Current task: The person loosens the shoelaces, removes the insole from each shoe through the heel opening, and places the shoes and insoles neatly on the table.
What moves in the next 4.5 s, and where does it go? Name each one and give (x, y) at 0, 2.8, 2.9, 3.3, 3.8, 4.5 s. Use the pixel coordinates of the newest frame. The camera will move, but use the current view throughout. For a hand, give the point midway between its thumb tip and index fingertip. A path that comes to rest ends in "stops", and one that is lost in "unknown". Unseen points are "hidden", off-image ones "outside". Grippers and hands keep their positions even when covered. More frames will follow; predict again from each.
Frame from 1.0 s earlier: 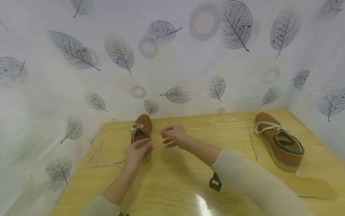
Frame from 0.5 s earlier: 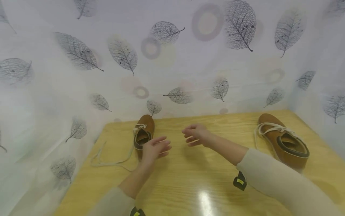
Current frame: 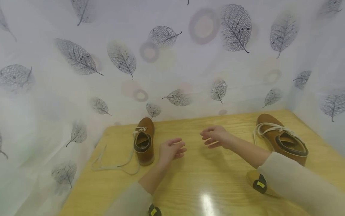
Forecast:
brown leather shoe: (281, 142) (268, 141) (267, 140) (258, 141) (243, 140) (232, 139)
white shoelace: (272, 128) (261, 127) (260, 126) (252, 127) (237, 127) (228, 127)
left hand: (182, 141) (264, 148) (264, 148) (254, 141) (240, 140) (229, 140)

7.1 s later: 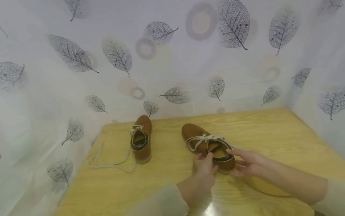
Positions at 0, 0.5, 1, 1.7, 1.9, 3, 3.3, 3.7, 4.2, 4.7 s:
brown leather shoe: (208, 147) (204, 151) (203, 151) (203, 153) (203, 153) (197, 160) (196, 163) stops
white shoelace: (202, 140) (197, 145) (197, 145) (201, 145) (202, 145) (195, 154) (194, 157) (194, 157) (188, 159) (188, 160)
left hand: (208, 155) (211, 159) (220, 169) (203, 148) (202, 147) (193, 160) (191, 163) (189, 163) (180, 158) (179, 160)
right hand: (231, 152) (233, 149) (232, 149) (229, 149) (229, 149) (224, 155) (222, 158) stops

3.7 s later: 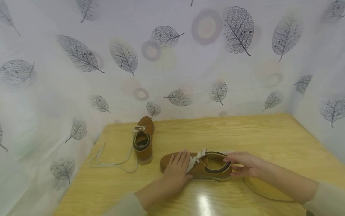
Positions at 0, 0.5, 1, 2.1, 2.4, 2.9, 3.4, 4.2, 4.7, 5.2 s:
white shoelace: (196, 159) (190, 161) (190, 161) (185, 160) (185, 160) (185, 159) (183, 158) (176, 158) (173, 158) (173, 160)
left hand: (191, 164) (182, 159) (181, 162) (169, 161) (167, 167) (164, 160) (146, 159) (120, 160) (106, 159) unknown

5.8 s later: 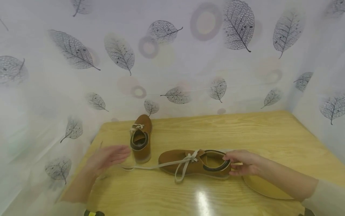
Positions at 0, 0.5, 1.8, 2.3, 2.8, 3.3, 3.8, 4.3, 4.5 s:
white shoelace: (171, 163) (171, 163) (171, 163) (184, 160) (184, 156) (179, 153) (171, 152) (161, 151) (159, 150)
left hand: (125, 147) (156, 151) (196, 151) (197, 150) (191, 137) (174, 125) (149, 124) (120, 127) (108, 132)

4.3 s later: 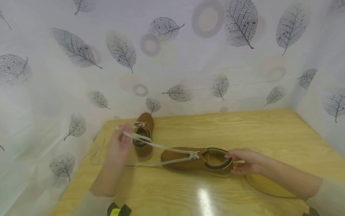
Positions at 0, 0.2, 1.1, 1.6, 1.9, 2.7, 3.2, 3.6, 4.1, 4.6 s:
white shoelace: (163, 149) (161, 148) (159, 155) (159, 159) (159, 162) (159, 162) (159, 162) (159, 162) (160, 161) (161, 158)
left hand: (122, 125) (110, 130) (106, 150) unknown

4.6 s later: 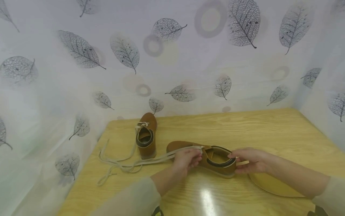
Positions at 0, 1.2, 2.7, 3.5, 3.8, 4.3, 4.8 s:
white shoelace: (164, 158) (164, 163) (163, 166) stops
left hand: (201, 152) (200, 156) (203, 161) (203, 157) (203, 158) (196, 155) (194, 155)

